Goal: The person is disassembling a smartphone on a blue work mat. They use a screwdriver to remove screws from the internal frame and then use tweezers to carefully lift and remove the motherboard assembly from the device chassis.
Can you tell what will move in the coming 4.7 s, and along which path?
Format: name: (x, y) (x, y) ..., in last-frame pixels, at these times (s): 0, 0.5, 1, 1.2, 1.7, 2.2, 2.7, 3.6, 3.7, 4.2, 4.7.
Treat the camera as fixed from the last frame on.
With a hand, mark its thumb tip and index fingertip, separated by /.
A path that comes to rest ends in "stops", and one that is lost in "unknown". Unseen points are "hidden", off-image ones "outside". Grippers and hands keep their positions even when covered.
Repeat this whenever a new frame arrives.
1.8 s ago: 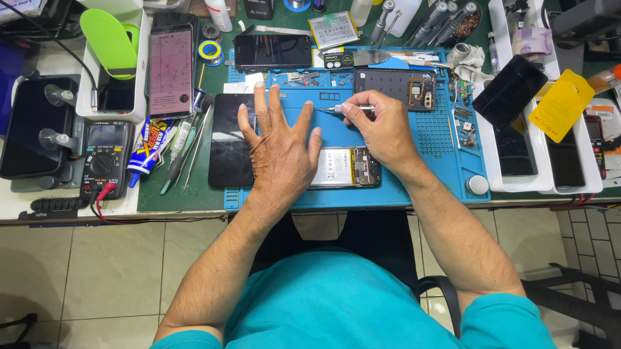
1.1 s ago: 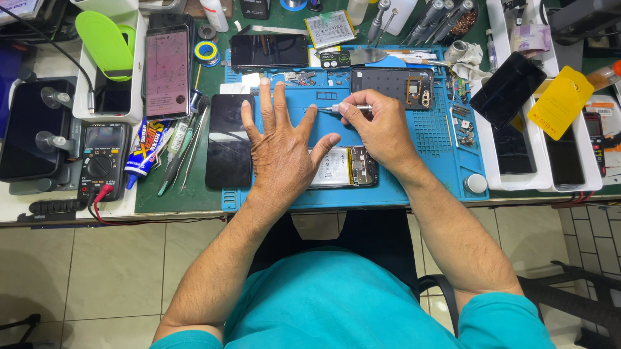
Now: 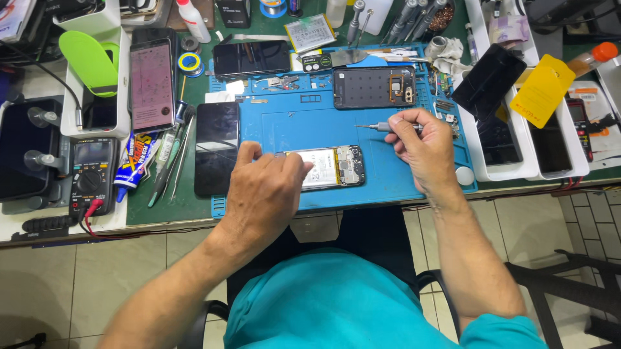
silver precision screwdriver: (388, 127) (396, 134) (431, 156) (431, 157) (437, 156) stops
left hand: (309, 164)/(293, 176) (330, 180)/(319, 149) (327, 186)/(323, 138) (328, 190)/(318, 132) (317, 193)/(307, 150) (318, 196)/(312, 147) (322, 200)/(314, 152) (326, 198)/(315, 155) stops
right hand: (392, 117)/(390, 120) (398, 131)/(400, 128) (430, 158)/(436, 157) (429, 157)/(438, 153) (354, 180)/(359, 159) (352, 177)/(364, 150) (350, 176)/(366, 151) (352, 178)/(363, 158) (351, 178)/(363, 163) (353, 178)/(367, 194) (351, 176)/(362, 193)

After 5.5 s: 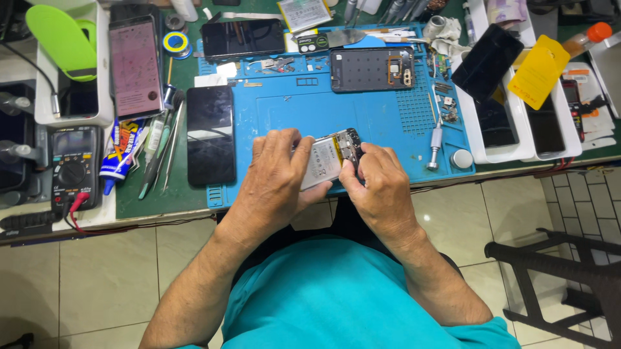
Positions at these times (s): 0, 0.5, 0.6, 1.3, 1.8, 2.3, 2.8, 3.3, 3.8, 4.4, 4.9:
left hand: (327, 183)/(308, 140) (321, 173)/(313, 153) (320, 173)/(311, 148) (320, 173)/(301, 135) (318, 173)/(300, 137) (316, 172)/(293, 139) (315, 169)/(296, 136) (318, 174)/(300, 132) (318, 176)/(303, 136) (318, 175)/(303, 135) (347, 167)/(333, 132)
right hand: (349, 160)/(365, 179) (427, 159)/(429, 154) (423, 161)/(426, 155) (421, 154)/(425, 159) (369, 132)/(370, 135) (301, 66)/(308, 68) (285, 76)/(293, 82) (344, 161)/(351, 131) (337, 152)/(355, 135) (340, 152)/(357, 160) (428, 145)/(437, 131)

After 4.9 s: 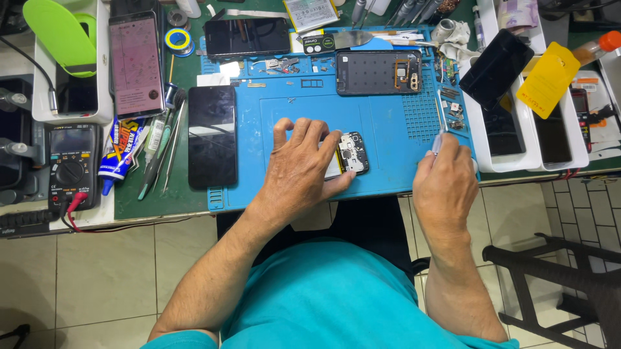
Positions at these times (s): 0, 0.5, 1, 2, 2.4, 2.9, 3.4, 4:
silver precision screwdriver: (438, 145) (434, 147) (428, 125) (364, 119) (354, 124) (356, 124) (359, 124) (367, 120)
right hand: (433, 152)/(443, 138) (441, 151)/(443, 139) (416, 129)/(427, 109) (343, 121)/(354, 114) (351, 110)/(366, 121) (348, 117)/(358, 115) (349, 124)/(360, 114) (361, 124)/(351, 112)

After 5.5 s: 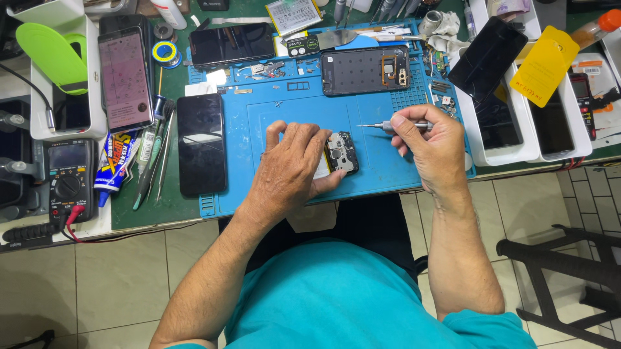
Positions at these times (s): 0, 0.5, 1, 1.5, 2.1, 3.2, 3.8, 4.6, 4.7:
silver precision screwdriver: (392, 125) (394, 127) (394, 128) (393, 128) (387, 125) (389, 131) (397, 129) (293, 177) (266, 162)
metal motherboard cover plate: (342, 153) (273, 103) (257, 101) stops
left hand: (346, 167)/(329, 132) (273, 126)/(253, 87) (253, 118)/(242, 85) (254, 121)/(244, 87) (323, 140)/(321, 118) (272, 101)/(279, 104) (286, 90)/(264, 109) (296, 180)/(310, 175) (268, 170)/(275, 163)
right hand: (395, 116)/(396, 116) (396, 118)/(398, 116) (396, 119)/(397, 117) (395, 119)/(396, 117) (389, 115)/(390, 115) (389, 123)/(390, 121) (407, 113)/(398, 120) (344, 197)/(342, 185) (364, 184)/(360, 174)

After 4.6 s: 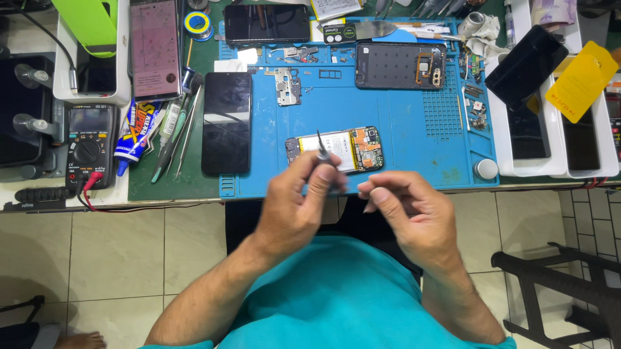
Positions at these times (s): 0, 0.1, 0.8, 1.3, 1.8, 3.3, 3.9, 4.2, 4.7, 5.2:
silver precision screwdriver: (327, 164) (301, 145) (344, 175) (434, 146) (458, 132) stops
left hand: (332, 167)/(344, 163) (303, 154)/(308, 147) (345, 185)/(351, 173) (360, 171)/(350, 140) (334, 176)/(328, 126) (334, 177)/(337, 125) stops
right hand: (374, 190)/(373, 177) (395, 179)/(392, 168) (381, 192)/(372, 184) (433, 161)/(438, 160) (458, 146)/(465, 152) (486, 181)/(406, 142) (487, 167)/(411, 133) (493, 172)/(420, 133) (480, 183)/(409, 135) (488, 162)/(413, 130)

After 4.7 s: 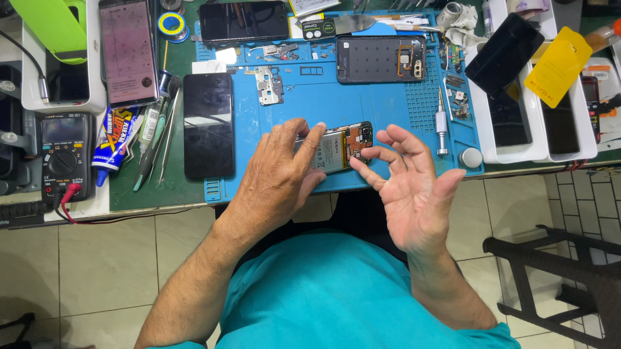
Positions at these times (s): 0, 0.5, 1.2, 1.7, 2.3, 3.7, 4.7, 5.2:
left hand: (320, 176)/(322, 126) (320, 176)/(322, 127) (319, 177)/(320, 126) (320, 177)/(320, 126) (320, 175)/(318, 123) (329, 174)/(317, 127) (328, 161)/(340, 154) (329, 170)/(335, 162)
right hand: (461, 175)/(391, 130) (468, 154)/(394, 125) (476, 146)/(402, 118) (449, 171)/(385, 127) (467, 135)/(405, 117) (356, 169)/(340, 155) (359, 168)/(346, 155) (361, 164)/(348, 150)

